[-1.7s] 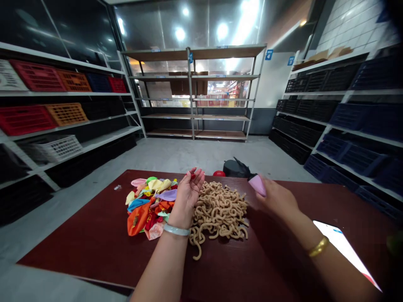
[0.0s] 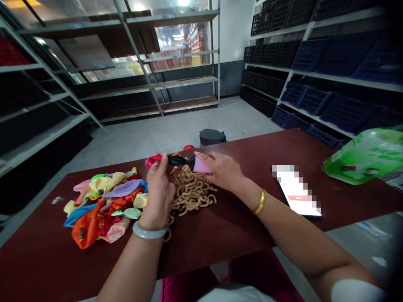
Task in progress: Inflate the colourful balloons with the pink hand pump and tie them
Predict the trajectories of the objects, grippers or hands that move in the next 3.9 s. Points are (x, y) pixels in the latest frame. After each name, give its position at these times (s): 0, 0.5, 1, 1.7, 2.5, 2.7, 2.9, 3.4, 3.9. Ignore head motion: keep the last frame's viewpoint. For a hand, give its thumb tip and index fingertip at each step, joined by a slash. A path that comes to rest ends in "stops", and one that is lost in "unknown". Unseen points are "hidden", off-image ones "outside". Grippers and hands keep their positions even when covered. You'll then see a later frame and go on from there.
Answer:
red Hello Kitty balloon: (154, 160) (142, 159) (153, 157) (73, 163) (118, 174) (85, 176) (13, 194) (113, 171) (34, 186)
pink hand pump: (200, 164) (194, 170) (196, 168) (197, 173) (184, 184) (184, 185) (191, 184) (190, 185) (196, 182)
left hand: (167, 156)/(170, 157) (151, 157)/(155, 149) (166, 158)/(168, 153) (116, 159)/(113, 154) (149, 160)/(158, 174) (124, 160)/(132, 175) (78, 164)/(92, 180) (152, 158)/(160, 175) (93, 162)/(104, 178)
right hand: (204, 174)/(198, 153) (200, 178)/(195, 155) (202, 176)/(196, 154) (202, 179)/(196, 159) (190, 190)/(188, 167) (189, 193)/(188, 171) (194, 190)/(195, 173) (192, 192)/(192, 176) (198, 190)/(198, 176)

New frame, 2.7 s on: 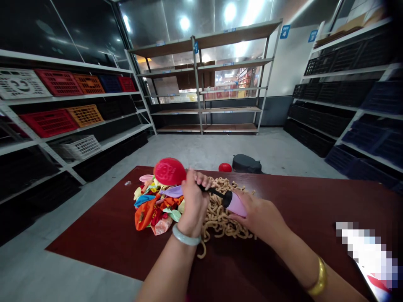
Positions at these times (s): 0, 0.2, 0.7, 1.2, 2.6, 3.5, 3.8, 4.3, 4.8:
red Hello Kitty balloon: (169, 172) (138, 172) (185, 174) (145, 170) (183, 176) (181, 177) (148, 169) (177, 173) (148, 167)
pink hand pump: (236, 204) (240, 205) (239, 205) (245, 205) (241, 204) (242, 204) (241, 203) (244, 204) (245, 199)
left hand: (193, 167)/(194, 181) (168, 162)/(170, 176) (213, 171)/(215, 187) (174, 163)/(175, 176) (217, 175)/(219, 188) (218, 174)/(219, 188) (188, 165)/(190, 179) (209, 172)/(212, 186) (183, 163)/(185, 174)
right hand: (232, 213)/(233, 191) (237, 212)/(239, 195) (235, 213)/(236, 198) (242, 213)/(242, 199) (238, 210)/(241, 197) (239, 210)/(241, 198) (237, 210)/(239, 194) (241, 210)/(245, 196) (241, 208)/(246, 191)

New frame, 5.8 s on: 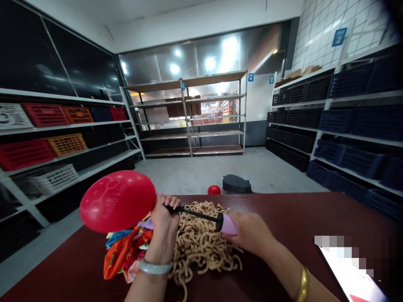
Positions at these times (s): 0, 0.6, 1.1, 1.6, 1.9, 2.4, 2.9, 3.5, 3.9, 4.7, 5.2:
red Hello Kitty balloon: (118, 201) (161, 197) (124, 207) (152, 196) (111, 201) (159, 201) (96, 211) (150, 195) (104, 203) (91, 210) (148, 207)
left hand: (164, 190)/(165, 203) (194, 196)/(197, 210) (169, 193)/(171, 205) (186, 196)/(190, 209) (160, 190)/(163, 203) (198, 200)/(201, 214) (157, 192)/(160, 205) (187, 195)/(191, 210) (159, 191)/(163, 204) (151, 193)/(156, 206) (196, 199)/(200, 213)

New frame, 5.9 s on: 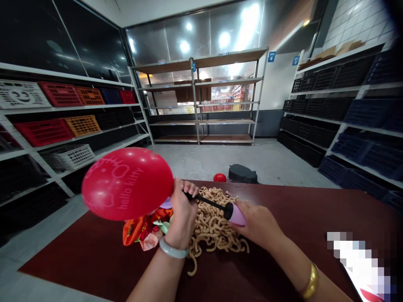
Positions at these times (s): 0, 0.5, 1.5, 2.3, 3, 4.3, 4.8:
red Hello Kitty balloon: (127, 184) (156, 175) (168, 186) (146, 166) (257, 163) (211, 167) (210, 158)
pink hand pump: (236, 215) (235, 214) (240, 218) (269, 203) (296, 226) stops
left hand: (179, 176)/(184, 188) (198, 179)/(198, 192) (211, 187)/(214, 198) (189, 176)/(191, 186) (246, 214)/(245, 222) (203, 178)/(205, 185) (207, 181)/(209, 184)
right hand: (232, 222)/(234, 206) (232, 220)/(233, 206) (235, 222)/(228, 200) (263, 205)/(267, 199) (240, 205)/(239, 195) (230, 208)/(232, 208) (223, 181)/(219, 183)

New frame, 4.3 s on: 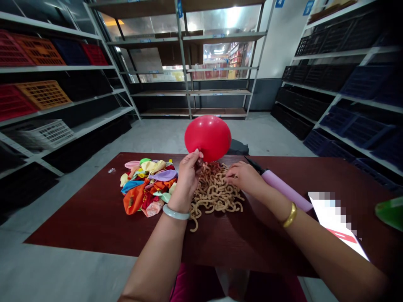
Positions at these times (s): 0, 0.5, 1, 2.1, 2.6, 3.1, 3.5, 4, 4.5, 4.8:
red Hello Kitty balloon: (208, 138) (206, 129) (216, 137) (192, 111) (224, 125) (229, 128) (224, 142) (222, 131) (222, 127) (219, 126)
tan curved balloon tie: hidden (224, 154) hidden (211, 153) (213, 157) (221, 168) (223, 170) (226, 169) stops
left hand: (200, 150)/(202, 157) (204, 153)/(206, 157) (210, 157)/(209, 160) (218, 154)/(211, 155) (217, 152)/(216, 159) (224, 162)/(226, 163) (224, 166)/(227, 169) (220, 167)/(225, 166) (224, 164)/(229, 164) (226, 166)/(232, 164)
right hand: (226, 177)/(227, 178) (221, 152)/(217, 154) (208, 160)/(206, 160) (207, 153)/(206, 156) (223, 158)/(221, 162) (228, 167)/(223, 167) (228, 165)/(225, 166) (228, 165)/(228, 166) (234, 163)/(229, 164) (236, 164)/(232, 161)

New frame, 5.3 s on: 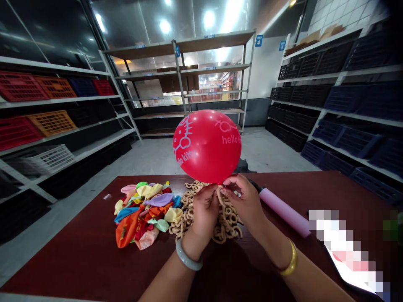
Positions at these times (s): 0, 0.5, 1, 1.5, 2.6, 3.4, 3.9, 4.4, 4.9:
red Hello Kitty balloon: (207, 147) (208, 147) (212, 149) (208, 145) (209, 155) (187, 159) hidden hidden hidden
lavender balloon: (160, 200) (160, 200) (160, 200) (160, 200) (160, 200) (160, 200) (174, 180) (212, 174) (220, 183)
left hand: (221, 191)/(226, 185) (221, 189)/(225, 185) (220, 190)/(223, 185) (219, 188)/(223, 185) (223, 189)/(228, 192) (201, 190)/(203, 181) (185, 185)/(181, 175) (196, 175)/(208, 183) (220, 193)/(223, 194)
right hand: (224, 188)/(224, 186) (226, 189)/(226, 191) (223, 190)/(223, 186) (225, 186)/(225, 186) (220, 185)/(220, 186) (193, 174)/(194, 174) (178, 174)/(178, 178) (207, 165)/(208, 165) (228, 168)/(227, 168)

